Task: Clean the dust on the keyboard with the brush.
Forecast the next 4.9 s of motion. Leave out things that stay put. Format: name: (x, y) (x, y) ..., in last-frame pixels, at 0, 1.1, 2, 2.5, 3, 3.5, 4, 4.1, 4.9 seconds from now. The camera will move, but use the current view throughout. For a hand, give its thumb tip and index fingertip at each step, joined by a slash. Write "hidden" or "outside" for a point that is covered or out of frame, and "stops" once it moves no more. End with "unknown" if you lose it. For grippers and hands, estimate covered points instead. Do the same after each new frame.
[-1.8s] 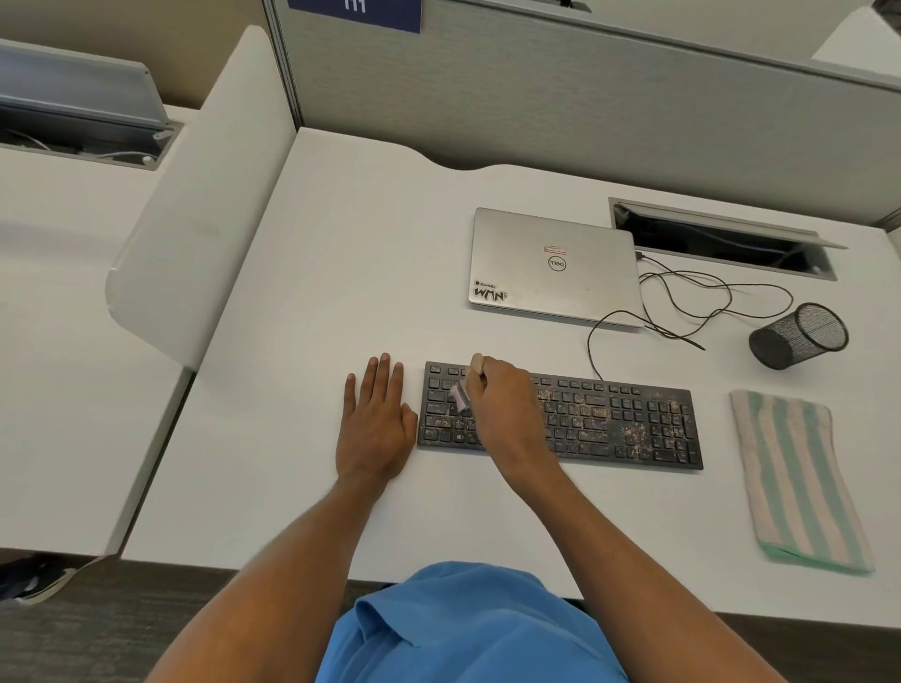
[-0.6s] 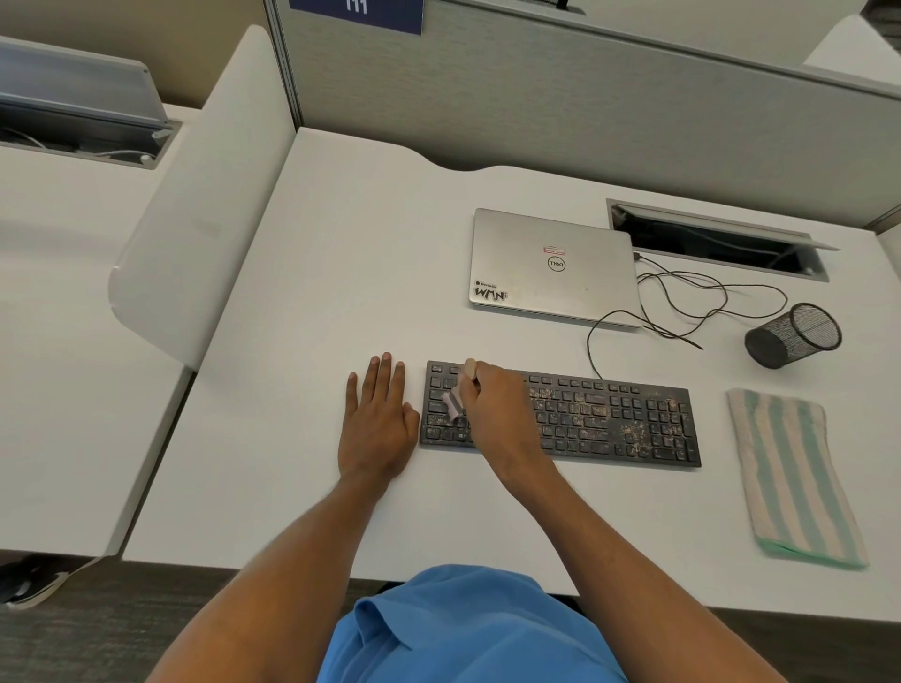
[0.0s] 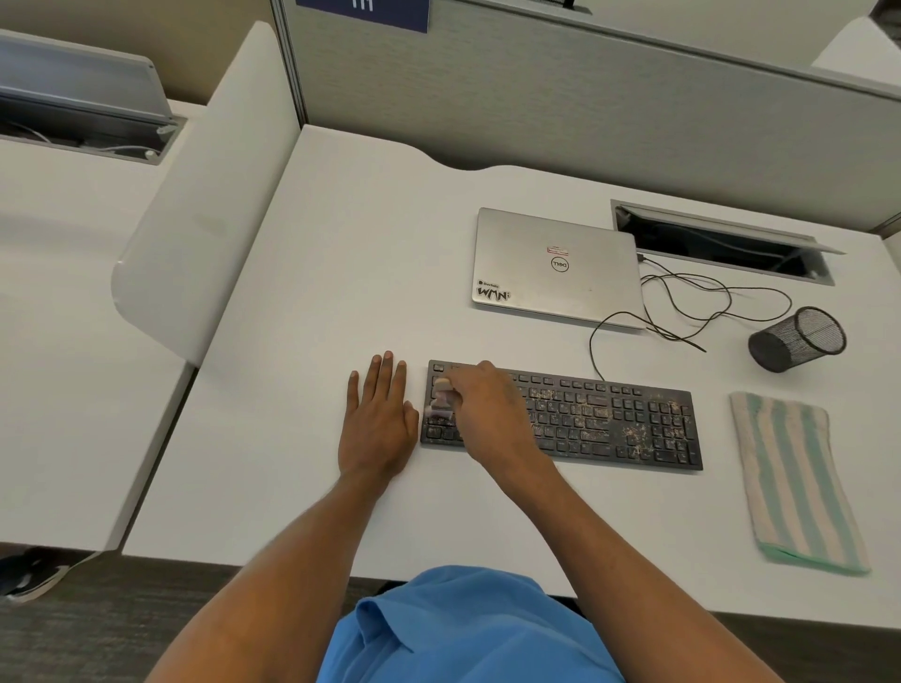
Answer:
small cleaning brush: (442, 396) (433, 388) (474, 394) (475, 400) (460, 396) (460, 394) (459, 406) (462, 413) (444, 395)
right hand: (455, 384)/(451, 391) (437, 369)/(430, 377) (487, 372)/(483, 396) (489, 370)/(485, 398) (474, 368)/(473, 394) (472, 371)/(470, 397) (473, 386)/(474, 412) (475, 391)/(478, 415) (457, 377)/(456, 401)

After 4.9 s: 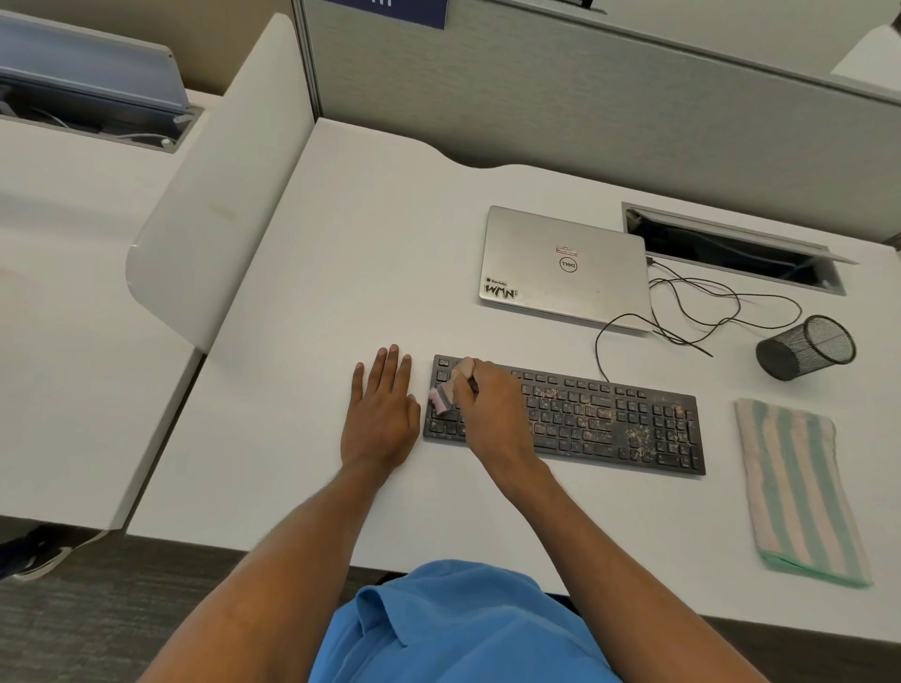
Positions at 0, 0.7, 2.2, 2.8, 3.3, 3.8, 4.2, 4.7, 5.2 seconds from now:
small cleaning brush: (449, 389) (448, 402) (457, 404) (453, 410) (477, 406) (477, 410) (473, 431) (467, 434) (488, 439)
right hand: (462, 372)/(460, 395) (462, 382)/(462, 407) (466, 390)/(466, 419) (462, 397)/(463, 421) (485, 391)/(485, 415) (489, 389)/(486, 418) (484, 408)/(486, 436) (474, 409)/(476, 435) (487, 435)/(483, 441)

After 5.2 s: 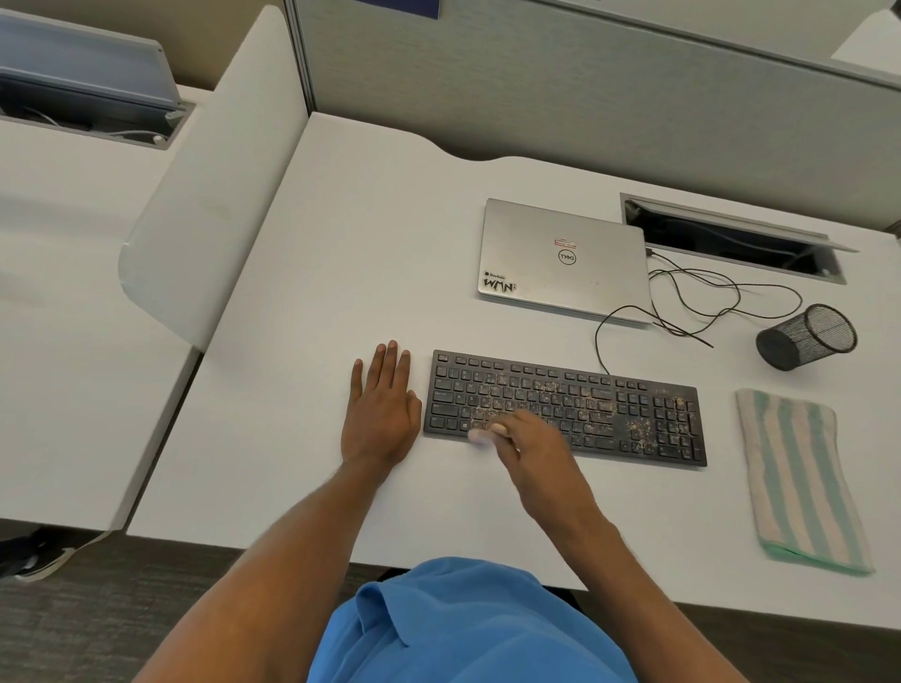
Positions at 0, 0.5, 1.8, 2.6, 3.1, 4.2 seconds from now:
small cleaning brush: (489, 434) (474, 429) (506, 355) (521, 341) (515, 348) (509, 360)
right hand: (488, 430)/(483, 436) (484, 422)/(472, 422) (520, 344)/(511, 354) (533, 331)/(532, 336) (525, 325)/(520, 336) (521, 335)/(522, 357)

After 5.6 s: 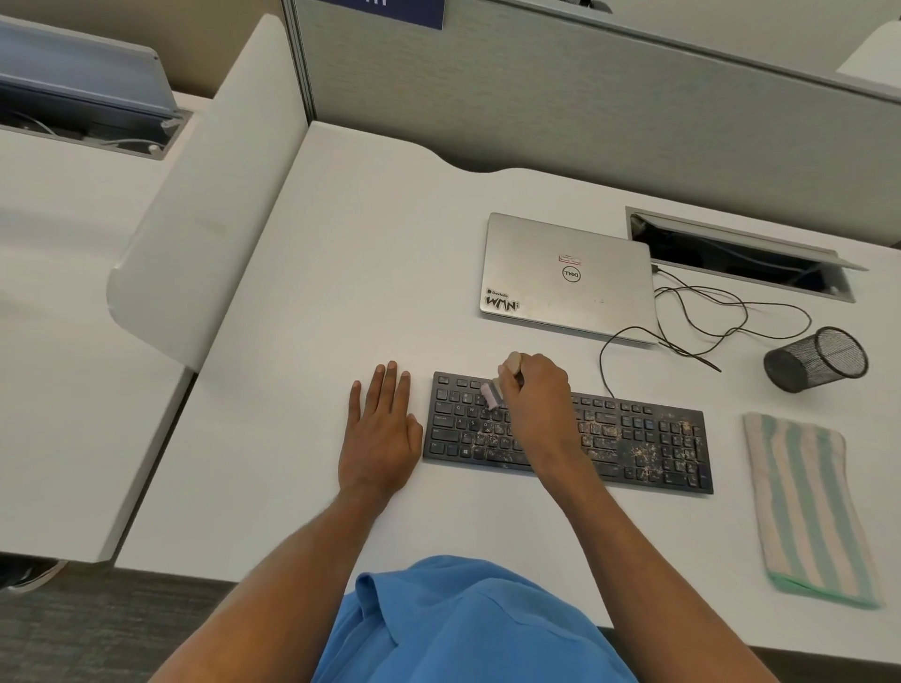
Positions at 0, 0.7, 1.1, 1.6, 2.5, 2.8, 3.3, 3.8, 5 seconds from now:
small cleaning brush: (500, 384) (469, 390) (483, 387) (492, 389) (484, 399) (500, 386) (502, 391) (493, 410) (468, 412)
right hand: (511, 366)/(512, 393) (480, 383)/(485, 397) (487, 375)/(474, 372) (489, 384)/(488, 395) (495, 380)/(497, 400) (509, 365)/(511, 389) (514, 368)/(517, 393) (507, 380)/(508, 405) (478, 393)/(477, 416)

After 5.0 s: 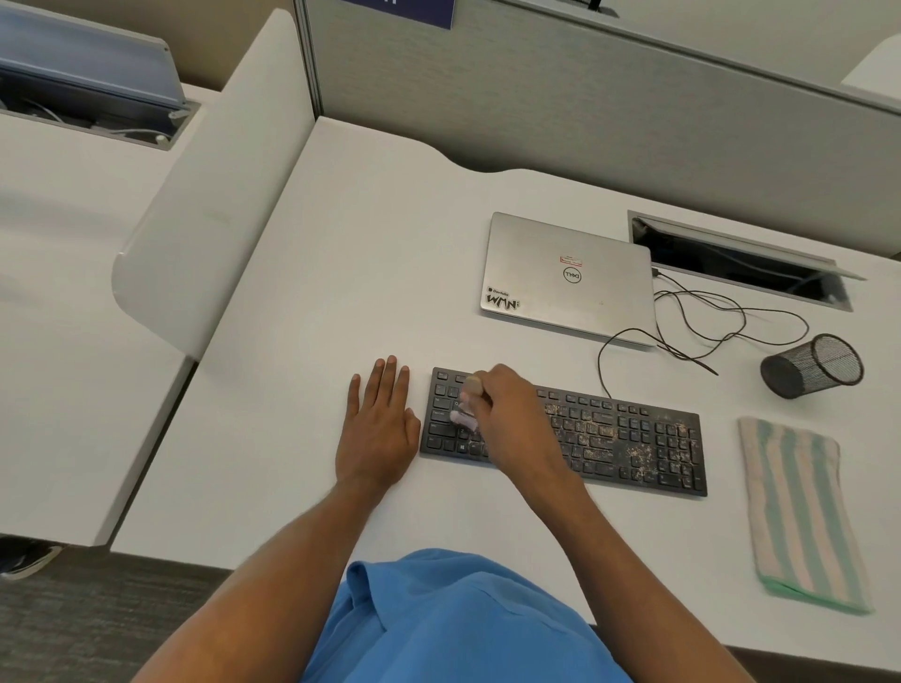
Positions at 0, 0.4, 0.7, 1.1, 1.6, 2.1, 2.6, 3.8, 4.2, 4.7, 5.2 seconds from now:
small cleaning brush: (466, 406) (489, 416) (459, 410) (510, 413) (503, 405) (502, 430) (501, 427) (482, 407) (489, 434) (480, 435) (448, 429)
right hand: (476, 388)/(475, 410) (490, 398)/(482, 406) (467, 401)/(455, 404) (510, 395)/(505, 402) (510, 393)/(497, 397) (509, 393)/(512, 417) (509, 400)/(514, 420) (494, 380)/(495, 406) (497, 403)/(500, 425) (486, 411)/(490, 431) (455, 413)/(454, 431)

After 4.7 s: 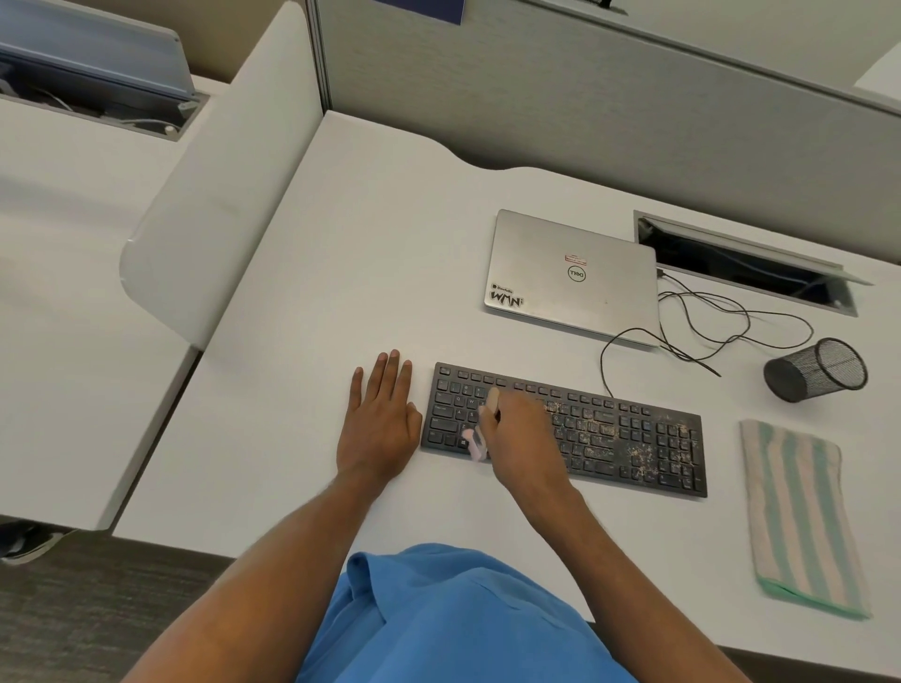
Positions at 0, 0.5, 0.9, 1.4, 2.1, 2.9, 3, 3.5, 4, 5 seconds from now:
small cleaning brush: (481, 430) (450, 423) (501, 423) (518, 434) (513, 415) (477, 444) (474, 448) (490, 449) (529, 456) (536, 437)
right hand: (488, 406)/(492, 426) (457, 407)/(456, 425) (502, 414)/(494, 415) (519, 417)/(508, 417) (518, 412)/(510, 411) (482, 434)/(477, 447) (480, 441)/(476, 451) (493, 442)/(487, 450) (531, 445)/(524, 453) (541, 429)/(534, 444)

